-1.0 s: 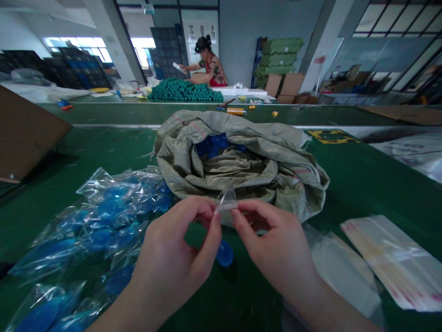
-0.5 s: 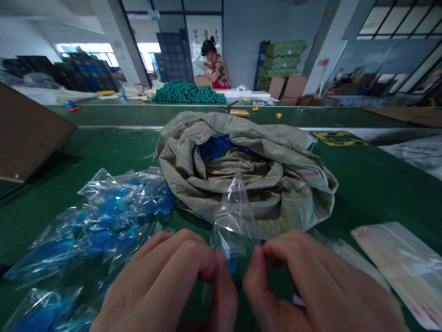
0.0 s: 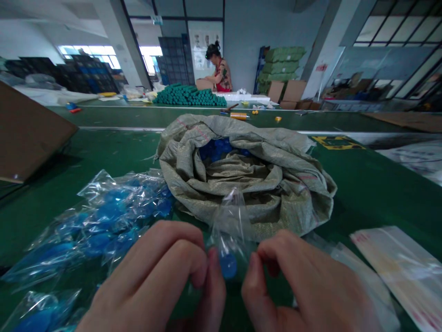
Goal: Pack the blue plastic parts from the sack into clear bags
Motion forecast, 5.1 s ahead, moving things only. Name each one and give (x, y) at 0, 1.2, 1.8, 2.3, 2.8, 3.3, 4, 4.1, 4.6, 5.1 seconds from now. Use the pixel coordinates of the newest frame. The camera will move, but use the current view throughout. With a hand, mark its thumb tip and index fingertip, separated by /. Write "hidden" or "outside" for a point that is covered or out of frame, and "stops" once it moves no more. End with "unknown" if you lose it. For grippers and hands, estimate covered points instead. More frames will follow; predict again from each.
small clear plastic bag: (231, 232) (200, 200) (216, 206) (219, 203) (224, 211) (223, 204) (232, 217) (231, 214) (234, 220) (232, 212)
round blue plastic part: (228, 266) (225, 265) (240, 235) (239, 231) (245, 226) (241, 230) (242, 231) (240, 232) (240, 230) (240, 226)
left hand: (203, 255)/(194, 289) (212, 211)/(214, 209) (225, 223)/(222, 221) (227, 220)/(224, 222) (228, 224)/(227, 216) (232, 222)/(233, 223) (232, 225)/(233, 221) (232, 224)/(233, 222) (231, 224)/(232, 225) (230, 220)/(231, 222)
right hand: (254, 255)/(260, 280) (226, 284)/(229, 262) (241, 243)/(242, 230) (240, 241)/(241, 223) (247, 229)/(245, 218) (243, 230)/(240, 217) (244, 225)/(240, 222) (243, 226)/(241, 221) (241, 226)/(239, 222) (243, 225)/(242, 219)

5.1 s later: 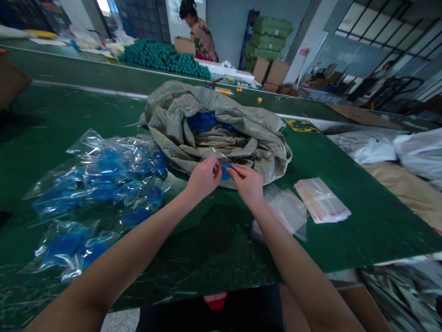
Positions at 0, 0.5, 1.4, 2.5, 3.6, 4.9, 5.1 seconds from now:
small clear plastic bag: (220, 162) (223, 171) (221, 172) (222, 177) (221, 174) (223, 189) (224, 190)
round blue plastic part: (225, 172) (226, 174) (223, 174) (221, 177) (220, 176) (220, 194) (221, 195)
left hand: (218, 168)/(219, 170) (221, 169)/(221, 172) (225, 177)/(227, 162) (217, 170)/(217, 171) (219, 162)/(218, 166) (226, 171)/(221, 178) (226, 176)/(224, 174)
right hand: (228, 170)/(227, 168) (229, 168)/(233, 170) (231, 167)/(224, 163) (231, 168)/(233, 164) (231, 175)/(231, 180) (236, 178)/(241, 184) (237, 179)/(240, 186)

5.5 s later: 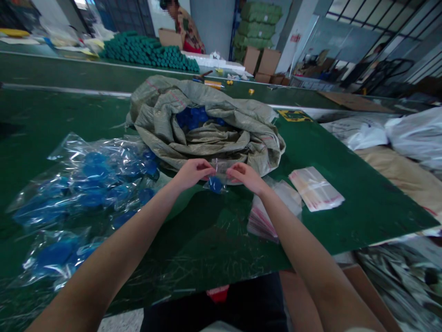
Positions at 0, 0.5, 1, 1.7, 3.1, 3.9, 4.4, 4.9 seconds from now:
left hand: (216, 170)/(213, 172) (216, 164)/(212, 166) (216, 166)/(212, 167) (214, 163)/(210, 165) (234, 162)/(233, 164) (236, 164)/(235, 165) (230, 156)/(230, 157) (173, 159)/(172, 158)
right hand: (227, 170)/(229, 172) (229, 168)/(230, 165) (233, 160)/(232, 165) (234, 162)/(232, 164) (236, 166)/(230, 165) (235, 167)/(231, 165) (236, 168)/(232, 167) (238, 164)/(237, 165)

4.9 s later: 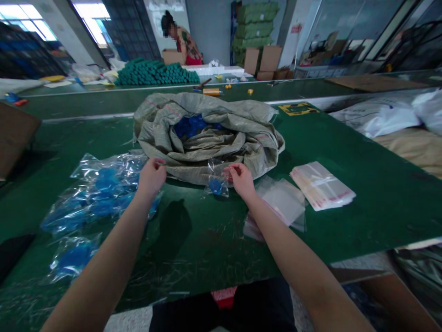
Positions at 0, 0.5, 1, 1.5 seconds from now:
left hand: (168, 167)/(167, 167) (180, 186)/(186, 185) (210, 174)/(209, 174) (208, 175)/(206, 175)
right hand: (230, 167)/(229, 168) (227, 166)/(229, 167) (224, 171)/(228, 166) (219, 179)/(222, 171)

